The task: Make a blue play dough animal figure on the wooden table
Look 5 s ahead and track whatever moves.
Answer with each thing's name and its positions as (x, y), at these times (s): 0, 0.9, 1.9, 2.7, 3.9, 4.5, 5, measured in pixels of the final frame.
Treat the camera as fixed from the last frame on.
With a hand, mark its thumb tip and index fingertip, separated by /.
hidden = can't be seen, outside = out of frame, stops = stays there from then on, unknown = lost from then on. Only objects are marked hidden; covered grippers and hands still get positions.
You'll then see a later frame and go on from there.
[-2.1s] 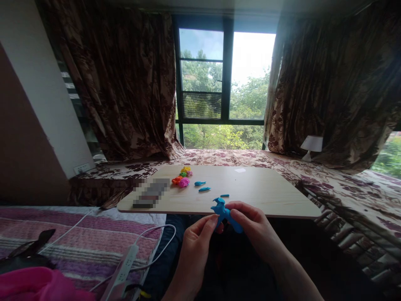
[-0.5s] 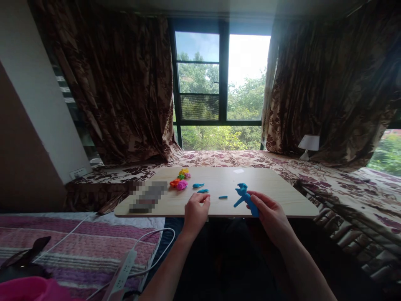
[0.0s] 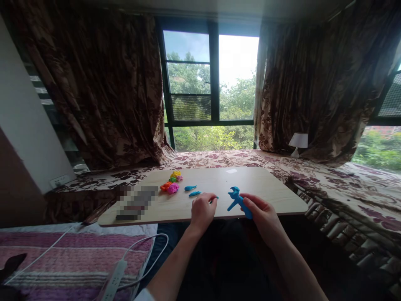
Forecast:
blue play dough animal figure: (240, 201) (216, 203) (218, 208) (219, 215) (210, 220) (209, 222) (209, 228)
small thin blue dough piece: (217, 197) (204, 214) hidden hidden hidden hidden hidden
left hand: (215, 199)/(217, 198) (214, 214)/(217, 211) (213, 218)/(215, 212) (211, 218)/(213, 210) (205, 218)/(211, 213) (204, 218)/(207, 210) (205, 225)/(211, 214)
right hand: (246, 197)/(240, 194) (225, 208)/(222, 203) (226, 209)/(223, 203) (226, 213)/(221, 208) (228, 219)/(221, 211) (222, 226)/(213, 219) (222, 229)/(213, 226)

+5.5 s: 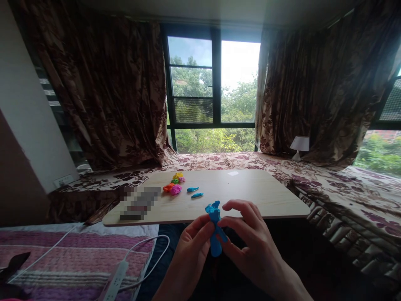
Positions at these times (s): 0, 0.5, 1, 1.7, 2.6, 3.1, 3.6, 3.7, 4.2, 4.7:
blue play dough animal figure: (215, 227) (214, 232) (211, 224) (213, 226) (215, 227) (212, 225) (215, 227) (215, 227) (214, 227) (206, 222)
left hand: (213, 222)/(214, 213) (214, 221)/(216, 216) (206, 218)/(212, 213) (209, 220)/(214, 211) (212, 225)/(214, 215) (209, 221)/(212, 212) (212, 222)/(215, 213) (212, 223)/(216, 213) (208, 221)/(214, 215) (201, 221)/(205, 212)
right hand: (226, 234)/(219, 226) (229, 232)/(219, 228) (232, 231)/(226, 213) (225, 232)/(220, 224) (229, 232)/(221, 224) (230, 233)/(222, 216) (227, 232)/(220, 226) (228, 230)/(221, 225) (227, 231)/(222, 218) (227, 242)/(223, 227)

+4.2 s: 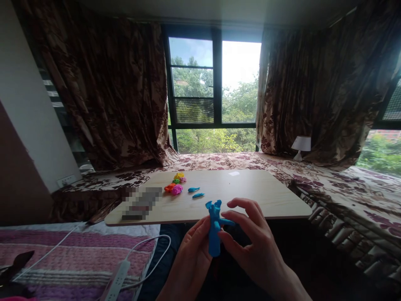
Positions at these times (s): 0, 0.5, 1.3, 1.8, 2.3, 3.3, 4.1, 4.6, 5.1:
blue play dough animal figure: (215, 227) (207, 221) (213, 224) (217, 223) (218, 223) (219, 220) (217, 221) (224, 192) (222, 196)
left hand: (209, 221)/(215, 215) (202, 220)/(207, 212) (210, 223)/(215, 210) (207, 215)/(211, 205) (213, 221)/(213, 211) (211, 224)/(208, 208) (213, 221)/(214, 217) (193, 218)/(197, 213) (193, 221)/(197, 216)
right hand: (229, 231)/(223, 218) (228, 242)/(224, 227) (221, 236)/(214, 220) (225, 233)/(221, 219) (225, 234)/(221, 220) (228, 230)/(222, 219) (228, 226)/(221, 216) (227, 195)/(226, 192) (227, 199)/(224, 194)

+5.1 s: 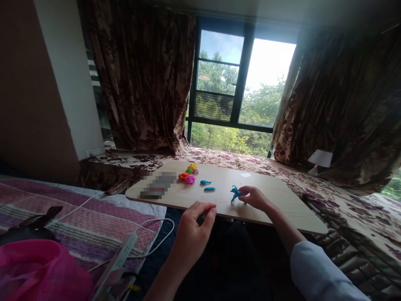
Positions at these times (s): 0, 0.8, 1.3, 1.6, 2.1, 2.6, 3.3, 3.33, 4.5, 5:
thicker blue dough roll: (209, 189) (209, 189) (209, 189) (212, 186) (229, 221) (237, 226) (237, 227) (237, 227) (231, 223) (234, 226)
left hand: (215, 210)/(219, 207) (212, 208)/(213, 206) (214, 189)/(214, 186) (216, 187)/(216, 187) (232, 216)/(233, 215) (237, 224)/(239, 221) (235, 225)/(235, 224) stops
right hand: (241, 198)/(239, 193) (255, 199)/(252, 193) (260, 197)/(256, 195) (262, 197)/(257, 195) (237, 227)/(234, 215) (238, 231)/(235, 225) (240, 229)/(235, 228) (239, 229)/(235, 228) (238, 234)/(235, 217) (239, 233)/(234, 221)

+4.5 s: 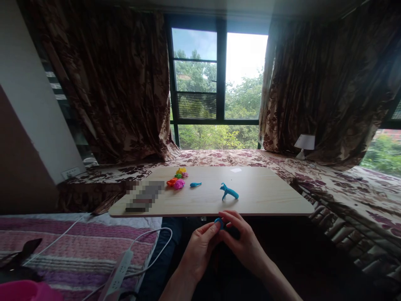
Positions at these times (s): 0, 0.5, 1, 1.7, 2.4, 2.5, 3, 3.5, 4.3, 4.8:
thicker blue dough roll: (219, 222) (222, 225) (223, 226) (223, 225) (223, 223) (224, 225) (247, 196) hidden hidden hidden
left hand: (219, 224)/(223, 222) (218, 224)/(223, 221) (219, 224)/(221, 224) (219, 224)/(220, 221) (218, 225)/(217, 222) (219, 225)/(218, 222) (213, 224)/(215, 222) (214, 218)/(208, 201) (211, 223)/(210, 203) (210, 222)/(210, 203)
right hand: (224, 232)/(219, 216) (225, 232)/(219, 221) (227, 228)/(222, 225) (227, 227)/(222, 224) (226, 227)/(223, 219) (225, 231)/(222, 221) (247, 200)/(243, 194) (251, 202)/(246, 199) (244, 214)/(246, 197) (254, 219)/(247, 196)

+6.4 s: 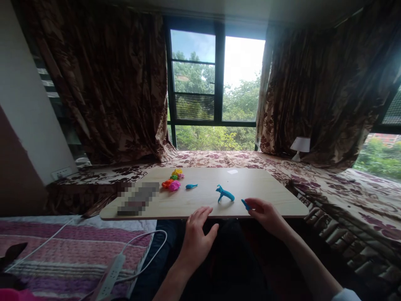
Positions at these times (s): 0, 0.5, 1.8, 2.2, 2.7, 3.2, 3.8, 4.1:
thicker blue dough roll: (246, 204) (222, 224) (225, 227) (222, 225) (226, 226) (224, 224) (251, 197) hidden
left hand: (214, 222)/(214, 207) (219, 225)/(222, 219) (222, 230)/(226, 228) (219, 228)/(222, 223) (217, 222)/(224, 225) (218, 225)/(226, 225) (208, 214)/(206, 203) (208, 215)/(205, 203)
right hand: (251, 208)/(243, 200) (229, 233)/(225, 219) (230, 227)/(228, 222) (228, 233)/(221, 220) (226, 231)/(221, 224) (225, 234)/(219, 220) (249, 199)/(246, 196) (247, 201)/(241, 198)

